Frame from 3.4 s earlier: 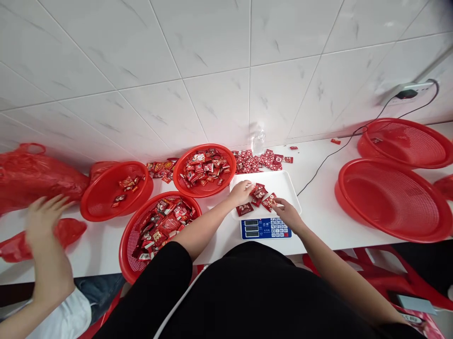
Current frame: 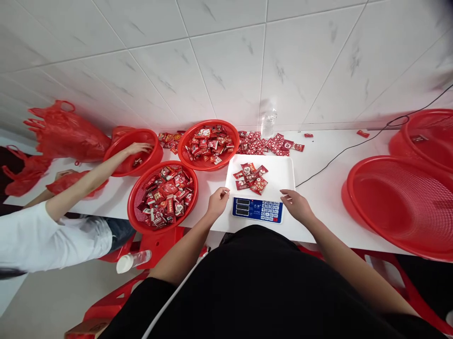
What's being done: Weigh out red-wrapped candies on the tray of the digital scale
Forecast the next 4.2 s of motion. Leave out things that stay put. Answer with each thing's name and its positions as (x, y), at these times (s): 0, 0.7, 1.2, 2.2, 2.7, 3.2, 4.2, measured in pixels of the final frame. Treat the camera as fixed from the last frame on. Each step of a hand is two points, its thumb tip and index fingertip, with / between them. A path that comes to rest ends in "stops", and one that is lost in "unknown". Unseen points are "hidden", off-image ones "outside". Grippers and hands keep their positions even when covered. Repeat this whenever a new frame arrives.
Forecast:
bunch of red-wrapped candies: (241, 181) (241, 181) (241, 181) (241, 181) (241, 181) (244, 179) (257, 178)
handful of red-wrapped candies: (255, 176) (255, 176) (255, 176) (264, 173) (375, 192) (370, 189) (370, 189)
red and white candy packet: (258, 186) (257, 186) (235, 199) (225, 186) (228, 179) (242, 178) hidden
left hand: (228, 193)/(230, 192) (224, 194)/(227, 192) (235, 193)/(239, 189) (227, 186)/(227, 183) (230, 184)/(229, 178) (242, 188)/(241, 168) (256, 188)/(259, 176)
right hand: (283, 198)/(280, 192) (252, 190)/(255, 173) (229, 207)/(227, 184) (262, 168)/(266, 166) (415, 192)/(389, 187) (257, 174)/(261, 162) (251, 177)/(258, 174)

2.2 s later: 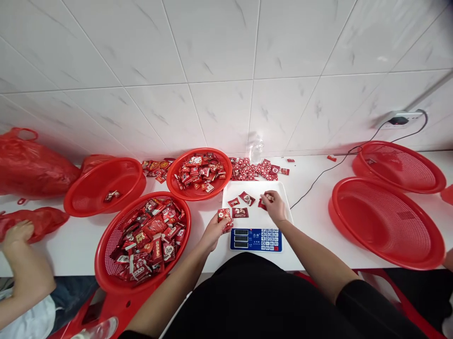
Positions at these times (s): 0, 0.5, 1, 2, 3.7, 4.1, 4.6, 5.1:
bunch of red-wrapped candies: (241, 207) (241, 207) (244, 207) (256, 205) (367, 210) stops
handful of red-wrapped candies: (265, 201) (367, 212) (364, 211) (364, 211) hidden hidden hidden hidden
red and white candy packet: (225, 217) (227, 208) (240, 206) hidden hidden hidden hidden hidden
left hand: (230, 218)/(229, 214) (232, 215)/(229, 208) (243, 218)/(240, 196) (259, 217)/(260, 204) (206, 189)/(201, 180) (197, 179)/(183, 169) (200, 183)/(193, 174) (203, 179)/(188, 172)
right hand: (262, 195)/(265, 193) (394, 209)/(374, 206) (257, 201)/(259, 189) (254, 206)/(258, 201) unknown

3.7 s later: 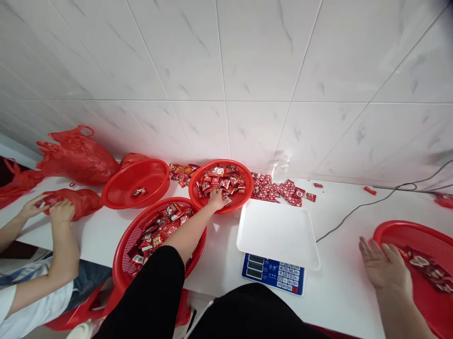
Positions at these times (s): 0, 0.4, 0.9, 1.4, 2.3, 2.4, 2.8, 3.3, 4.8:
left hand: (226, 200)/(222, 190) (218, 188)/(206, 175) (220, 193)/(215, 182) (224, 189)/(210, 180) (224, 203)/(222, 194) (224, 199)/(221, 191) (242, 201)/(240, 193) (267, 270)/(269, 266) unknown

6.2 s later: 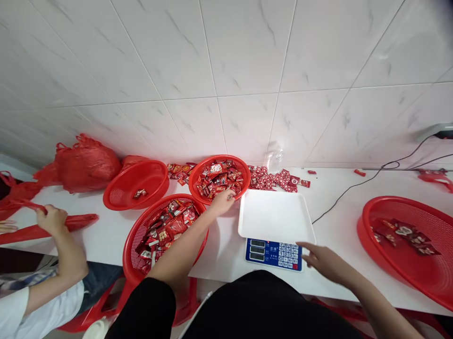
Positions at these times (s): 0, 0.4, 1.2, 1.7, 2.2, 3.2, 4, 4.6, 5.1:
small orange-red candy: hidden hidden (261, 207) (269, 199) stops
square red candy packet: hidden hidden (249, 208) (258, 210) stops
square red candy packet: hidden hidden (256, 196) (272, 216) stops
large red and yellow packet: hidden hidden hidden hidden hidden (278, 230) (279, 218) (280, 221) (290, 220)
small red candy: hidden hidden hidden hidden hidden (262, 235) (245, 239) (251, 239) (257, 222)
left hand: (236, 202)/(238, 198) (228, 197)/(222, 186) (263, 203)/(258, 196) (234, 194)/(230, 187) unknown
right hand: (302, 252)/(294, 242) (295, 247)/(287, 235) (283, 247)/(276, 236) (287, 246)/(280, 235) (286, 240)/(280, 232) (287, 233)/(286, 222) (277, 210)/(277, 200) (280, 225)/(277, 213) (291, 224)/(290, 211)

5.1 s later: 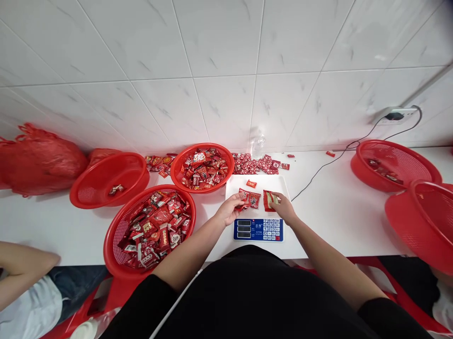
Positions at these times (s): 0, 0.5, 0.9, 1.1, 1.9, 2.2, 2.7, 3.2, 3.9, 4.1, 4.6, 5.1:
square red candy packet: (254, 200) (254, 200) (254, 200) (254, 200) (254, 200) (254, 200) (262, 193) (265, 192) (265, 197) stops
large red and yellow packet: (271, 201) (262, 195) (266, 200) (272, 207) (270, 211) (244, 220) (228, 224) (229, 226) (240, 222) (244, 223) (239, 200) (240, 199)
small red candy: (241, 204) (240, 209) (240, 202) (239, 197) (249, 190) (247, 201) stops
left hand: (244, 203)/(243, 195) (249, 211)/(244, 207) (244, 209)/(243, 200) (243, 207)/(245, 196) (257, 198)/(256, 188) (247, 210)/(249, 208) (230, 217)/(233, 214) (233, 218)/(234, 215) (243, 221)/(241, 212) (246, 217)/(245, 213) (240, 200)/(235, 191) (234, 205)/(233, 201)
right hand: (271, 203)/(271, 192) (263, 196)/(259, 190) (264, 197)/(260, 190) (271, 198)/(267, 197) (270, 206)/(267, 201) (249, 217)/(246, 205) (253, 203)/(250, 195) (243, 203)/(241, 190) (252, 213)/(250, 206) (248, 217)/(246, 219) (267, 200)/(264, 192) (267, 201)/(263, 194)

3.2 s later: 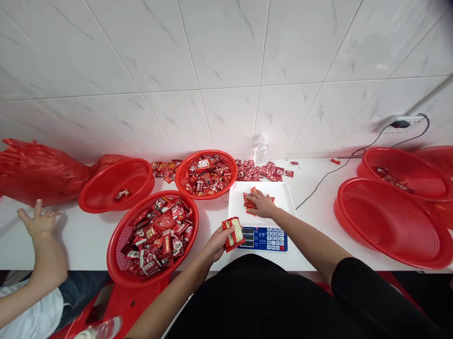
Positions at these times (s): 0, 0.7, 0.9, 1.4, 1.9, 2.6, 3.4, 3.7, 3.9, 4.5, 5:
large red and yellow packet: (233, 234) (244, 230) (248, 231) (243, 207) stops
dark red candy packet: (258, 204) (260, 204) (260, 204) (260, 204) (260, 204) (260, 204) (261, 206) (262, 207) (262, 207) (249, 224) (253, 225)
left hand: (236, 226)/(237, 222) (247, 228)/(245, 219) (250, 224)/(248, 220) (244, 207)/(238, 198) (238, 212)/(237, 208) (241, 226)/(242, 225) (243, 228)/(243, 226) (242, 228)/(242, 227) (243, 228)/(243, 227) (253, 227)/(253, 226) (257, 226)/(255, 226)
right hand: (247, 210)/(245, 197) (257, 221)/(254, 213) (252, 225)/(250, 226) (271, 207)/(268, 199) (271, 209)/(268, 201) (267, 213)/(267, 202) (261, 211)/(258, 203) (265, 212)/(260, 206) (265, 210)/(260, 207) (261, 213)/(259, 209) (268, 214)/(264, 208)

